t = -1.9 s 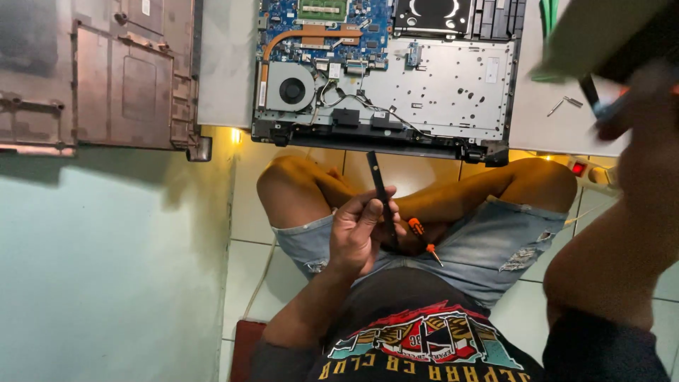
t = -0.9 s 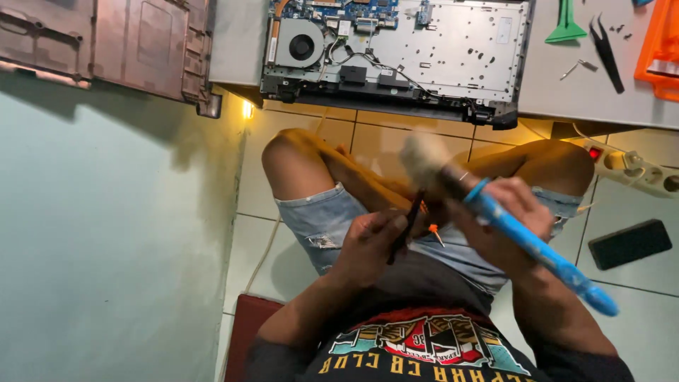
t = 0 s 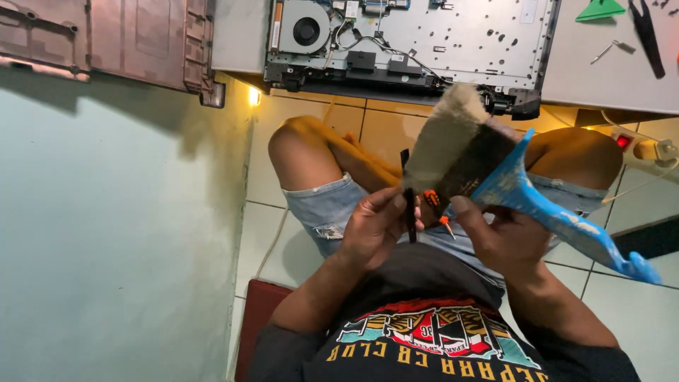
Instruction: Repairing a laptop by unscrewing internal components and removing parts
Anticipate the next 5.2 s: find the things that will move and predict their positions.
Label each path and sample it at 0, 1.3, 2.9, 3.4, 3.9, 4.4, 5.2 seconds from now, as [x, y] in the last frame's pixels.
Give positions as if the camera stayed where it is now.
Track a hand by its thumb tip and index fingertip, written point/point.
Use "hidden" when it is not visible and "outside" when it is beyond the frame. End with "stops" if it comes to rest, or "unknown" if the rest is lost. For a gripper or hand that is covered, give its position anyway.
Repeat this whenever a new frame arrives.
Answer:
black plastic strip: [408, 197] [397, 198] [381, 152] [401, 158] [392, 171] [432, 157] [578, 12]
blue-handled paintbrush: [515, 189] [468, 195] hidden hidden hidden hidden hidden
left hand: [403, 201]/[408, 192] [381, 189]/[384, 179] [377, 158]/[378, 156] [396, 160]/[396, 160] [387, 173]/[386, 171] [421, 167]/[420, 165] [531, 27]/outside
right hand: [472, 207]/[477, 197] [413, 202]/[441, 209] outside [421, 308]/[402, 290] [499, 349]/[447, 326] [465, 204]/[478, 167] [556, 52]/[562, 44]

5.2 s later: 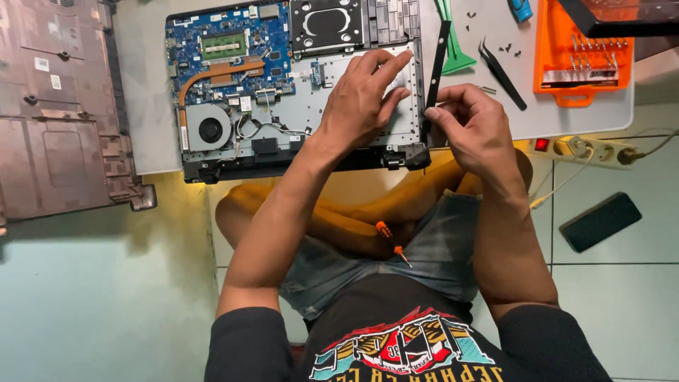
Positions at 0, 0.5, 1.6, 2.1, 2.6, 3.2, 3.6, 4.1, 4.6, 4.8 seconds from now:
black plastic strip: [436, 76] [424, 81] [419, 95] stops
left hand: [408, 89]/[406, 52] [408, 91]/[410, 53] [418, 100]/[415, 59] [417, 103]/[415, 59] [415, 103]/[412, 57] [417, 102]/[414, 61] [414, 113]/[415, 61] [415, 115]/[414, 59] [415, 129]/[415, 56] [415, 129]/[415, 56]
right hand: [429, 111]/[433, 102] [424, 111]/[427, 100] [432, 119]/[425, 113] [429, 121]/[424, 116] [426, 123]/[425, 121] [425, 123]/[424, 114] [427, 122]/[423, 115] [438, 121]/[422, 110] stops

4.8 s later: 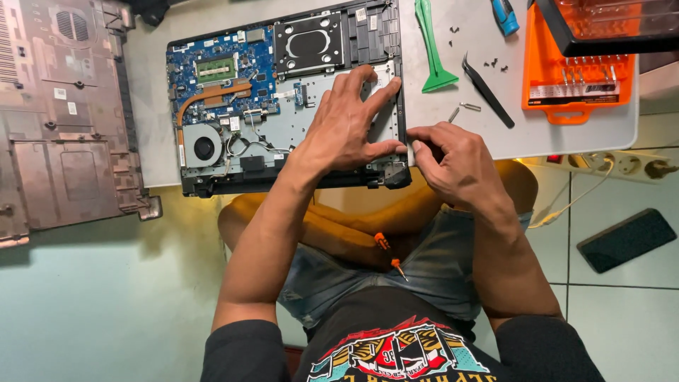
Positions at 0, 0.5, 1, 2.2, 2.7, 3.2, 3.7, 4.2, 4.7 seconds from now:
orange and black screwdriver: [389, 255] [389, 255] [389, 255] hidden [380, 244] [369, 267] [462, 353] [450, 163] [423, 129]
left hand: [401, 150]/[398, 78] [404, 149]/[399, 78] [407, 152]/[401, 79] [384, 121]/[361, 53] [344, 273]/[343, 249] [365, 337]/[366, 320] [310, 333]/[298, 331] [276, 175]/[253, 145] [333, 145]/[321, 114]
right hand: [417, 145]/[407, 133] [415, 142]/[407, 130] [412, 141]/[405, 130] [431, 140]/[428, 129] [386, 258]/[389, 235] [380, 269]/[383, 257] [481, 348]/[507, 310] [482, 160]/[518, 115] [450, 140]/[486, 104]

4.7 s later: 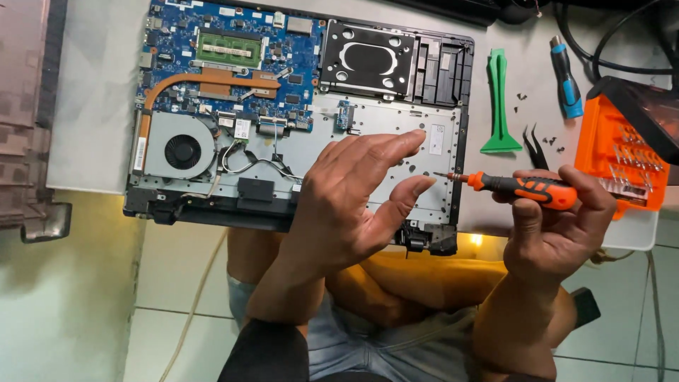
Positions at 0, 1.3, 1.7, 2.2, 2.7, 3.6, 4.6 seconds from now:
orange and black screwdriver: [513, 187] [572, 216] [575, 223] [593, 242] [599, 258] [594, 264] [587, 260]
left hand: [426, 185]/[422, 142] [477, 237]/[476, 210] [478, 236]/[479, 222] [479, 236]/[472, 224] [477, 232]/[471, 219] [477, 233]/[471, 218] [474, 226]/[468, 212]
right hand: [527, 205]/[568, 175] [610, 228]/[619, 187] [606, 233]/[628, 193] [619, 251]/[647, 216] [625, 280]/[651, 245] [590, 283]/[646, 256] [562, 267]/[668, 241]

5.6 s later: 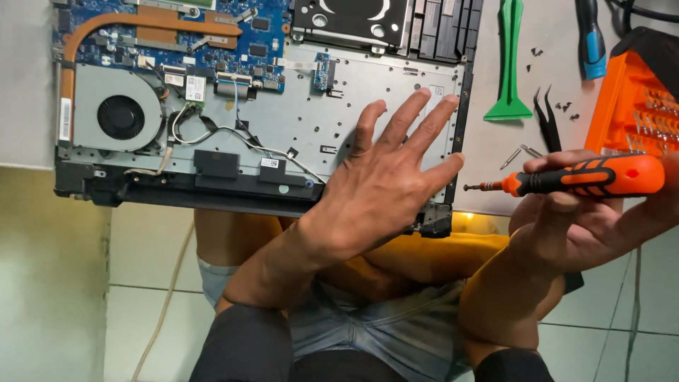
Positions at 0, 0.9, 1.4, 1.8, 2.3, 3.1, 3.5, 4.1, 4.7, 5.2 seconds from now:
orange and black screwdriver: [568, 179] [546, 181] [535, 195] [521, 203] [523, 203] [524, 203] [524, 202] [529, 197] [521, 200] [525, 190]
small black screw: [467, 188] [458, 184] stops
left hand: [403, 172]/[450, 162] [419, 174]/[441, 169] [424, 173]/[438, 171] [418, 173]/[439, 169] stops
right hand: [563, 185]/[668, 174] [551, 182]/[634, 171] [520, 201]/[623, 195] [508, 217]/[603, 197] [523, 217]/[597, 211] [513, 218]/[596, 208] [506, 215]/[601, 204] [494, 201]/[605, 195] [501, 205]/[602, 198] [503, 202]/[594, 188]

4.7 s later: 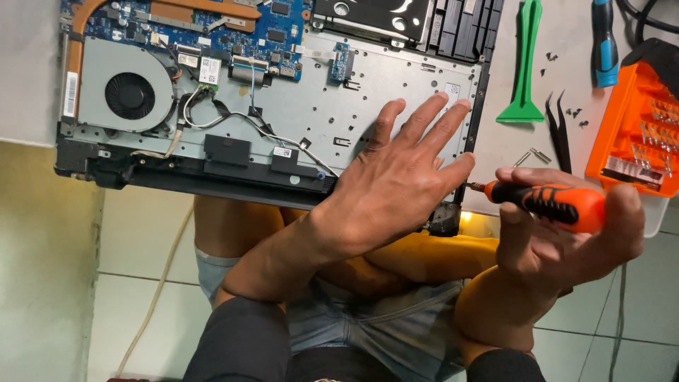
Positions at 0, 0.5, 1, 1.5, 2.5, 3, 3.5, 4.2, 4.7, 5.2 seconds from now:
orange and black screwdriver: [536, 199] [539, 190] [536, 195] [533, 200] [576, 200] [517, 166] [514, 160] [565, 166] [568, 184] [560, 190]
small black screw: hidden hidden hidden hidden hidden hidden [426, 135] [457, 152] stops
left hand: [432, 168]/[452, 165] [428, 168]/[452, 164] [430, 169]/[453, 163] [433, 169]/[457, 161] [363, 146]/[412, 101] [370, 155]/[405, 127] [387, 149]/[413, 119] [462, 159]/[461, 149] [452, 149]/[456, 147] [452, 141]/[457, 146]
right hand: [512, 205]/[623, 199] [514, 201]/[612, 190] [505, 199]/[605, 200] [513, 205]/[601, 202] [557, 202]/[678, 194] [510, 175]/[591, 176] [513, 168]/[591, 168] [573, 179]/[655, 166] [569, 200]/[657, 191] [558, 202]/[650, 199]

